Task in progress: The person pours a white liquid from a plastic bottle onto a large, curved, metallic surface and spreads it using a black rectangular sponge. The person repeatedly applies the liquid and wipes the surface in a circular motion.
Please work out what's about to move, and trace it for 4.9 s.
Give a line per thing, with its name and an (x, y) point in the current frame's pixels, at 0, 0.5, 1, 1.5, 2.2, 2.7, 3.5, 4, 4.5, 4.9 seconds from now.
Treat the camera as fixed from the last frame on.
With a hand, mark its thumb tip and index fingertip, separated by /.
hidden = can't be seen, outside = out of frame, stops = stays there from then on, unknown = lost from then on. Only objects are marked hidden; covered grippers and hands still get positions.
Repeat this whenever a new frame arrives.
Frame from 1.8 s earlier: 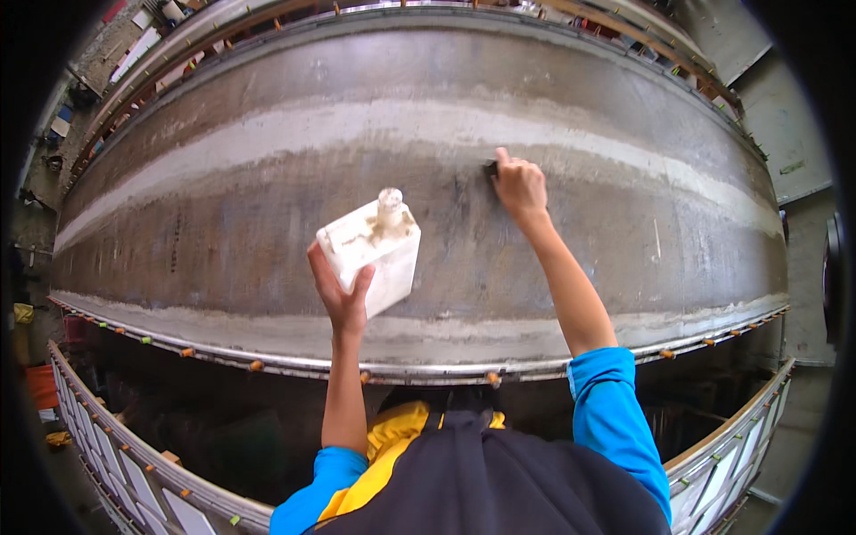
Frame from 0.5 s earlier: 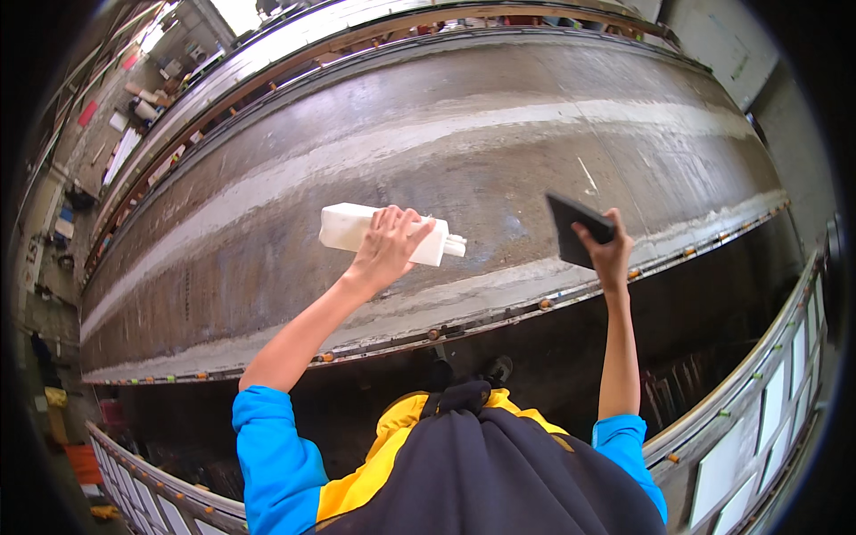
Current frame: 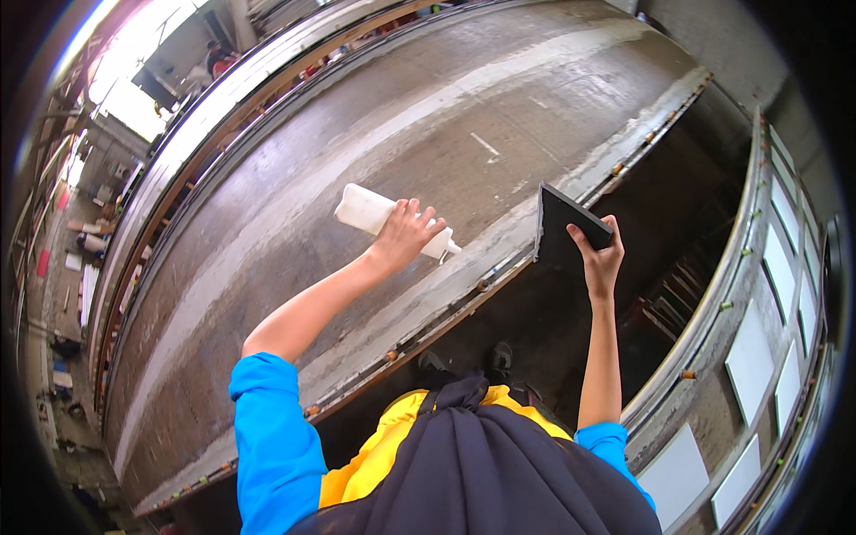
white plastic bottle: (391, 222) (381, 157) (319, 214) (312, 242) (299, 263) (271, 303) (303, 270) (321, 243) (301, 247) (294, 250)
black rectangular sponge: (568, 227) (592, 235) (492, 165) (463, 183) (384, 265) (380, 258) (393, 181) (397, 174) (381, 207) (401, 216)
left hand: (418, 235)/(440, 222) (416, 159)/(408, 127) (334, 199)/(303, 185) (315, 239)/(289, 229) (304, 264)/(274, 255) (275, 304)/(248, 304) (305, 269)/(273, 277) (325, 240)/(291, 250) (307, 248)/(275, 252) (302, 250)/(272, 249)
right hand: (573, 224)/(592, 235) (608, 231)/(618, 223) (492, 158)/(501, 138) (468, 189)/(472, 171) (404, 267)/(395, 254) (384, 270)/(388, 252) (406, 187)/(405, 171) (410, 172)/(402, 161) (386, 202)/(384, 201) (417, 214)/(402, 212)

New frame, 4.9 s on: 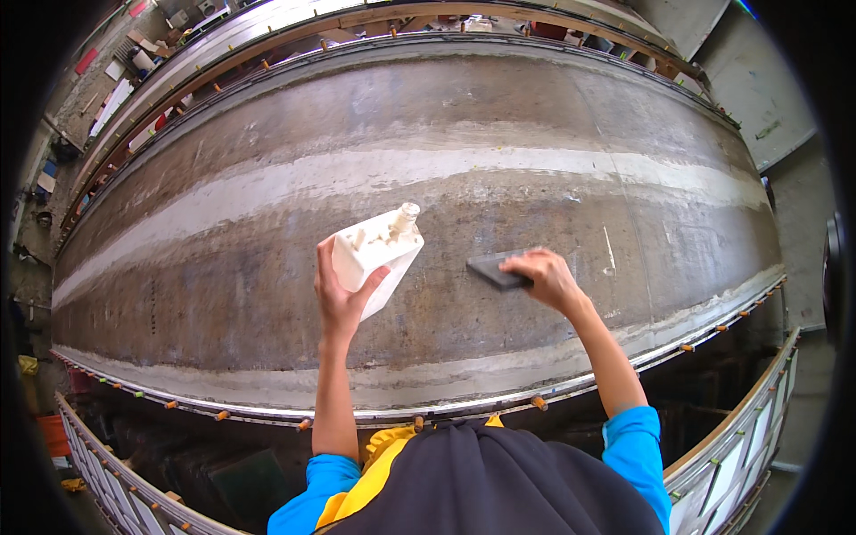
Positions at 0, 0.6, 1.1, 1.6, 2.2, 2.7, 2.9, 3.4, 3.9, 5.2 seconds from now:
white plastic bottle: (376, 259) (443, 247) (494, 219) (476, 188) (375, 237) (351, 246) (350, 248) (386, 242) (371, 258) (350, 260)
black rectangular sponge: (499, 270) (541, 292) (626, 315) (588, 254) (558, 194) (495, 189) (442, 263) (468, 298) (497, 314) (484, 292)
left hand: (386, 268)/(346, 238) (471, 265)/(459, 215) (507, 249)/(540, 231) (511, 208)/(506, 162) (383, 240)/(343, 209) (362, 249)/(322, 220) (359, 252)/(320, 222) (395, 250)/(357, 213) (377, 267)/(340, 231) (361, 265)/(319, 237)
right hand: (515, 277)/(505, 269) (558, 301)/(557, 285) (627, 322)/(634, 320) (585, 269)/(598, 255) (558, 208)/(564, 192) (509, 213)/(506, 192) (464, 263)/(447, 244) (486, 299)/(466, 287) (516, 326)/(502, 303) (503, 297)/(502, 280)

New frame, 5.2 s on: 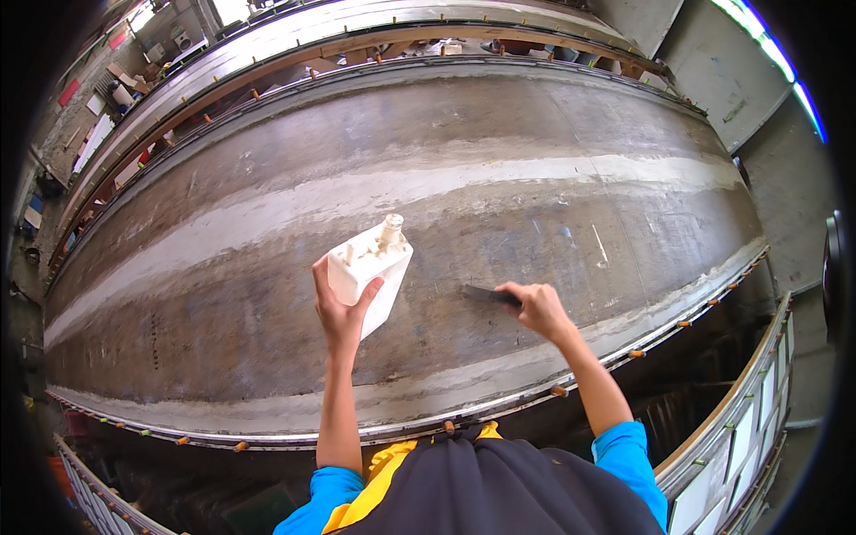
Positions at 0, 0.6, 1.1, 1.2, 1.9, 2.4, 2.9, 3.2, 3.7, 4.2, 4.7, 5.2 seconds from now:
white plastic bottle: (370, 274) (392, 266) (361, 249) (348, 257) (331, 301) (384, 340) (462, 329) (492, 311) (494, 252) (514, 266) (577, 286) (558, 260)
black rectangular sponge: (491, 297) (577, 226) (539, 203) (509, 209) (447, 294) (506, 277) (548, 267) (563, 278) (548, 197) (566, 286) (615, 297) (673, 294)
left hand: (381, 278)/(338, 254) (400, 272)/(362, 245) (370, 252)/(328, 232) (356, 260)/(312, 241) (344, 310)/(290, 293) (401, 353)/(345, 337) (476, 347)/(420, 328) (501, 322)/(454, 300) (505, 267)/(463, 238) (527, 284)/(480, 261) (580, 300)/(580, 268) (573, 283)/(589, 271)
right hand: (509, 299)/(507, 283) (580, 230)/(587, 221) (538, 217)/(540, 207) (521, 221)/(521, 218) (470, 292)/(460, 283) (517, 284)/(518, 273) (557, 274)/(560, 261) (573, 288)/(573, 272) (559, 210)/(560, 193) (583, 293)/(578, 280) (624, 307)/(626, 292) (674, 303)/(678, 292)

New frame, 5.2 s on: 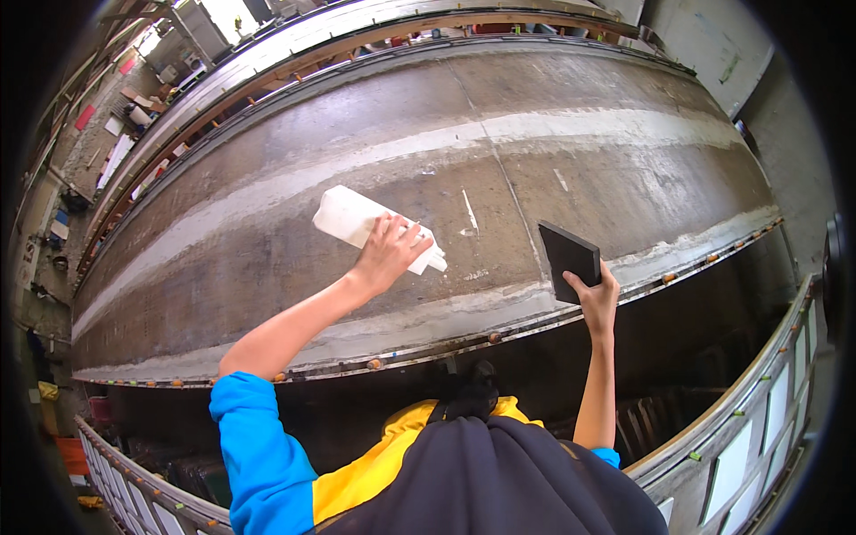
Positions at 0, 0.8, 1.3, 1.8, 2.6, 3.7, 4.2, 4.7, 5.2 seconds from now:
white plastic bottle: (377, 230) (474, 189) (411, 214) (360, 217) (320, 239) (316, 266) (338, 260) (348, 256) (355, 250)
black rectangular sponge: (570, 261) (640, 241) (615, 207) (572, 220) (437, 185) (499, 169) (502, 164) (484, 218) (466, 232)
left hand: (405, 252)/(425, 239) (497, 205)/(517, 186) (436, 220)/(444, 186) (394, 207)/(372, 178) (322, 232)/(294, 223) (322, 274)/(285, 265) (338, 274)/(294, 265) (350, 266)/(307, 256) (356, 257)/(314, 256)
right hand: (570, 273)/(580, 259) (638, 250)/(644, 246) (616, 219)/(620, 213) (578, 227)/(585, 208) (452, 199)/(447, 176) (485, 161)/(498, 148) (495, 154)/(504, 139) (495, 207)/(492, 201) (482, 218)/(481, 215)

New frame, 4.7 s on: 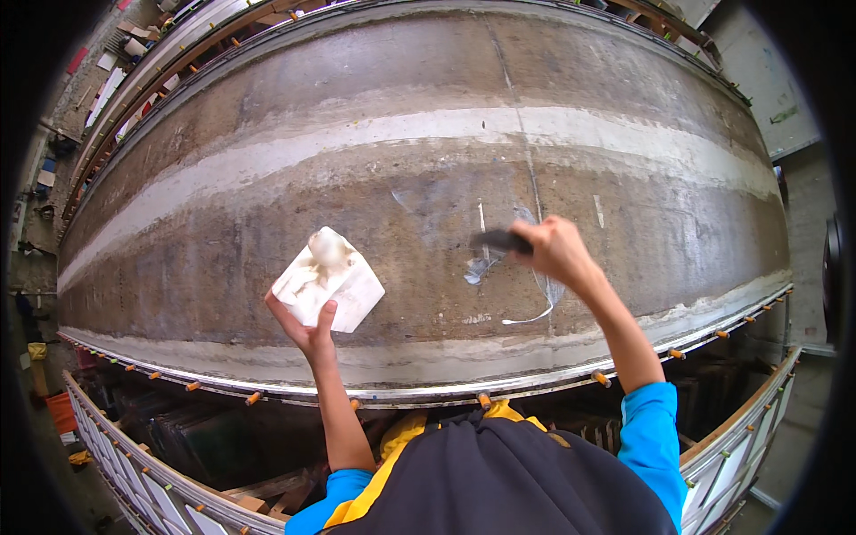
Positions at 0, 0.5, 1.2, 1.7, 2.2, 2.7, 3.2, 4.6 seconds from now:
white plastic bottle: (328, 282) (335, 282) (314, 314) (341, 296) (362, 290) (355, 296) (322, 312) (314, 395)
black rectangular sponge: (502, 242) (477, 256) (446, 304) (470, 314) (499, 275) (503, 284) (486, 263) (390, 293)
left hand: (329, 299)/(277, 278) (336, 296)/(285, 286) (320, 337)/(269, 320) (345, 324)/(302, 276) (365, 313)/(326, 268) (353, 320)/(311, 275) (325, 333)/(283, 297) (323, 413)/(270, 408)
right hand: (517, 231)/(516, 222) (499, 242)/(499, 239) (467, 287)/(458, 287) (496, 306)/(489, 304) (522, 279)/(525, 268) (513, 302)/(519, 290) (490, 290)/(503, 271) (414, 292)/(390, 276)

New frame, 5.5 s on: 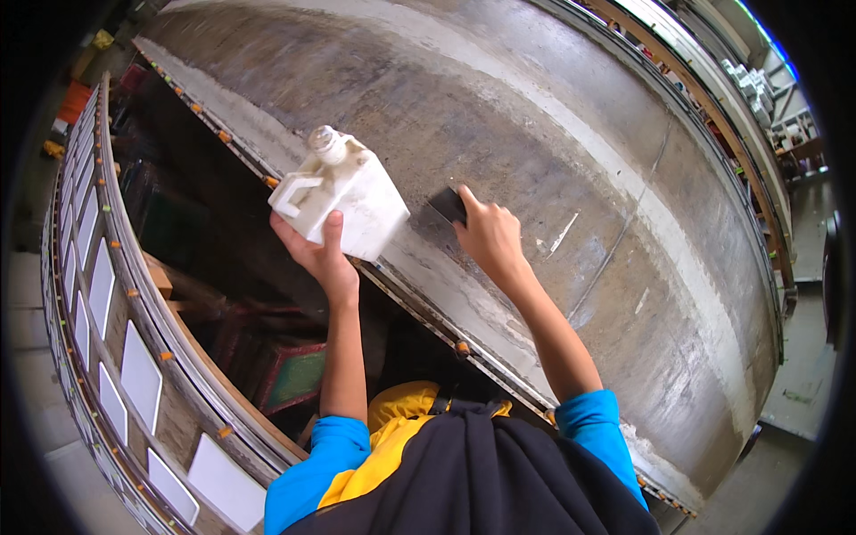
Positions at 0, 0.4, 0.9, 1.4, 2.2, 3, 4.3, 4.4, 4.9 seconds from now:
white plastic bottle: (340, 197) (370, 172) (347, 189) (350, 210) (446, 219) (496, 154) (463, 124) (469, 126) (479, 139)
black rectangular sponge: (448, 206) (564, 219) (468, 197) (518, 321) (558, 318) (589, 229) (549, 181) (567, 158) (579, 230)
left hand: (333, 211)/(283, 192) (358, 184)/(312, 160) (349, 201)/(296, 187) (354, 225)/(296, 213) (445, 234)/(386, 201) (501, 173)/(461, 124) (469, 139)/(426, 99) (470, 144)/(427, 101) (484, 160)/(441, 113)
right hand: (461, 229)/(464, 196) (564, 226)/(581, 201) (479, 213)/(485, 198) (539, 321)/(526, 310) (558, 341)/(566, 311) (602, 253)/(603, 239) (567, 192)/(564, 189) (578, 174)/(579, 167) (592, 243)/(593, 240)

